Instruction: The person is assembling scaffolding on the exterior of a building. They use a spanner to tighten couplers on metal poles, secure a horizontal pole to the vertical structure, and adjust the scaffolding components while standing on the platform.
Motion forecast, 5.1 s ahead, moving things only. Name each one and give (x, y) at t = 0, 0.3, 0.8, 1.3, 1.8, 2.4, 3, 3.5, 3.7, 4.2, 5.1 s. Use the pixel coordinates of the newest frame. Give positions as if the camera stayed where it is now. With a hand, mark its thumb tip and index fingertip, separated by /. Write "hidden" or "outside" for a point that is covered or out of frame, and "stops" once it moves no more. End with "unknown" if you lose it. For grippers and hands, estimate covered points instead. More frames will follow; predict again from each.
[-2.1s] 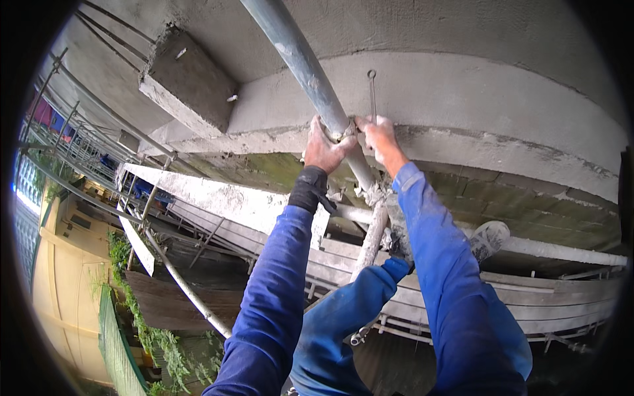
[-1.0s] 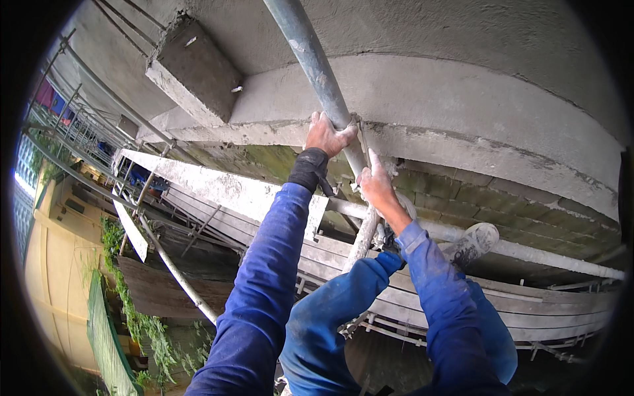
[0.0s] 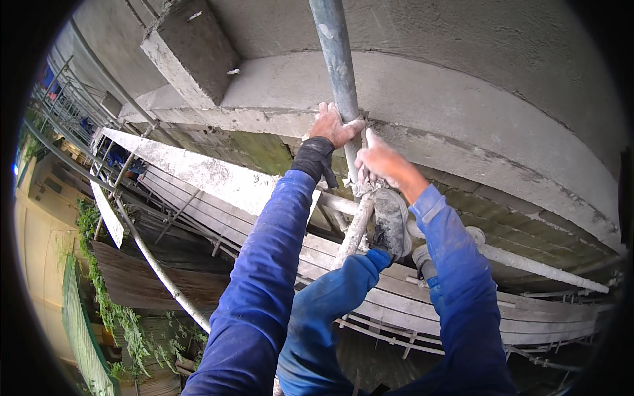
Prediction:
metal ring spanner: (368, 137) (370, 134) (380, 132) (377, 135) (374, 135) (371, 134) (374, 131) (373, 134) (367, 129) (375, 129) (367, 126)
right hand: (362, 156)/(373, 133) (360, 164)/(378, 135) (382, 149)/(387, 136) (378, 147)/(380, 135) (374, 158)/(379, 139) (375, 158)/(380, 143) (374, 148)/(378, 139) (370, 156)/(373, 142) (362, 148)/(362, 145) (378, 145)/(380, 139) (361, 144)/(364, 140)

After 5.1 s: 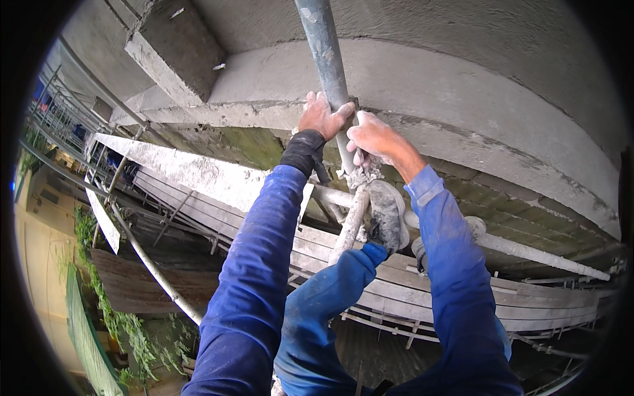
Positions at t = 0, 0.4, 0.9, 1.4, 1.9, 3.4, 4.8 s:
metal ring spanner: (358, 115) (365, 117) (358, 130) (366, 124) (361, 123) (366, 126) (369, 90)
metal scaffold swivel coupler: (346, 107) (348, 106) (341, 108) (347, 107) (345, 107) (346, 107) (328, 116)
left hand: (349, 107)/(329, 100) (354, 108)/(335, 101) (345, 109)/(322, 101) (350, 107)/(331, 99) (351, 108)/(327, 101) (353, 108)/(330, 101) (347, 126)/(326, 107)
right hand: (351, 134)/(354, 130) (371, 139)/(375, 117) (358, 150)/(363, 135) (368, 147)/(371, 128) (362, 152)/(368, 127) (370, 155)/(375, 136) (354, 103)/(357, 107)

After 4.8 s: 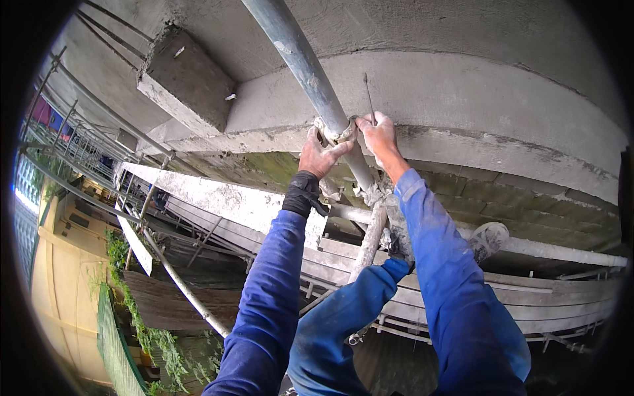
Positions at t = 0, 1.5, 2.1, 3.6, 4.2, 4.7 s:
metal ring spanner: (371, 105) (371, 107) (379, 105) (521, 304) (522, 298) (549, 282)
metal scaffold swivel coupler: (333, 137) (335, 137) (346, 136) (468, 157) (437, 77) (421, 87)
left hand: (351, 145)/(330, 127) (358, 133)/(307, 126) (358, 130)/(315, 120) (466, 154)/(438, 122) (447, 109)/(430, 94) (398, 282)/(398, 248)
right hand: (357, 121)/(361, 124) (358, 117)/(358, 119) (363, 110)/(364, 115) (515, 324)/(511, 316) (515, 321)/(514, 312) (542, 301)/(535, 294)

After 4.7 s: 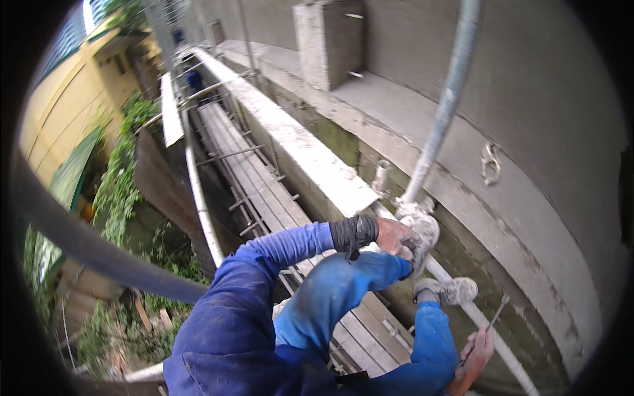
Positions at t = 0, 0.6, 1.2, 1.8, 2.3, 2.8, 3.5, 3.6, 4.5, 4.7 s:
metal ring spanner: (493, 320) (477, 291) (470, 294) (469, 295) (470, 297) (471, 294) (494, 292) (494, 291) (490, 295) (489, 295)
left hand: (409, 259)/(415, 242) (375, 263)/(378, 248) (372, 256)/(373, 242) stops
right hand: (485, 330)/(480, 326) (475, 301)/(474, 304) (465, 305)/(470, 304) (466, 306)/(470, 306) (465, 307)/(470, 307) (468, 306)/(473, 306) (485, 297)/(483, 299) (485, 298)/(484, 299) (483, 299)/(480, 303) (482, 300)/(480, 305)

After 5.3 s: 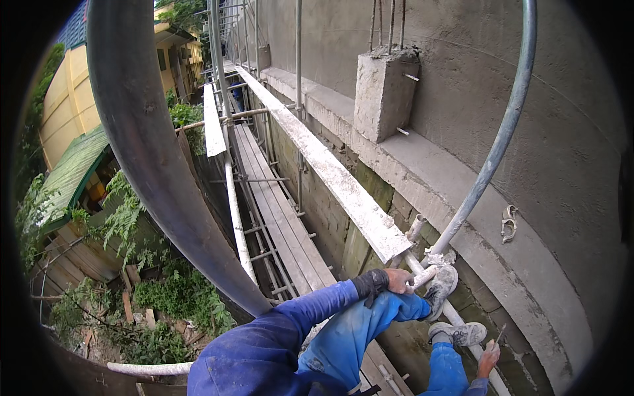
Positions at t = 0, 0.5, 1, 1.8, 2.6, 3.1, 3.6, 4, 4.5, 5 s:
metal ring spanner: (498, 339) (496, 338) (495, 340) (488, 338) (494, 341) (499, 347) (494, 342) (497, 343) (488, 340) (485, 324)
left hand: (411, 293)/(410, 284) (411, 293)/(410, 284) (412, 294)/(411, 285) (404, 291)/(405, 285) (410, 285)/(409, 280) (369, 316)/(362, 308) (367, 317)/(361, 307) (371, 315)/(364, 306) (371, 317)/(365, 307) (376, 305)/(372, 294)
right hand: (493, 342)/(491, 347) (491, 343)/(488, 349) (490, 344)/(489, 349) (481, 343)/(482, 344) (485, 348)/(486, 347) (496, 343)/(488, 347) (489, 343)/(481, 352) (489, 346)/(481, 351) (484, 348)/(479, 353) (481, 332)/(476, 340)

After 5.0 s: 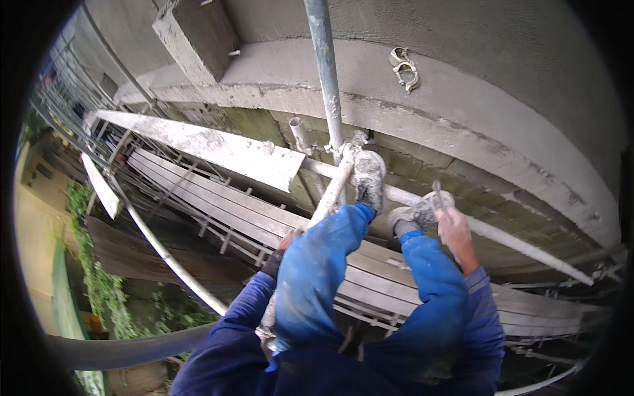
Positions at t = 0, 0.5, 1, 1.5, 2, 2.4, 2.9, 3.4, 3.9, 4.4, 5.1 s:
metal ring spanner: (441, 203) (412, 155) (316, 128) (342, 134) (370, 141) (390, 147) (394, 141) (397, 135) (377, 143) (355, 153) (339, 132)
left hand: (315, 239)/(306, 229) (384, 184)/(383, 175) (330, 130)/(321, 130) (343, 140)/(335, 137) (338, 137)/(336, 138) (378, 150)/(377, 143) (366, 136)/(364, 133) (383, 143)/(389, 143) (370, 152)/(375, 151) (353, 154)/(348, 151) (321, 128)/(312, 127)
right hand: (441, 215)/(441, 225) (409, 160)/(396, 160) (424, 247)/(427, 242) (422, 248)/(426, 242) (418, 248)/(421, 241) (425, 253)/(429, 246) (422, 252)/(425, 245) (429, 255)/(431, 247) (430, 256)/(433, 247) (429, 258)/(432, 250) (425, 264)/(430, 252)

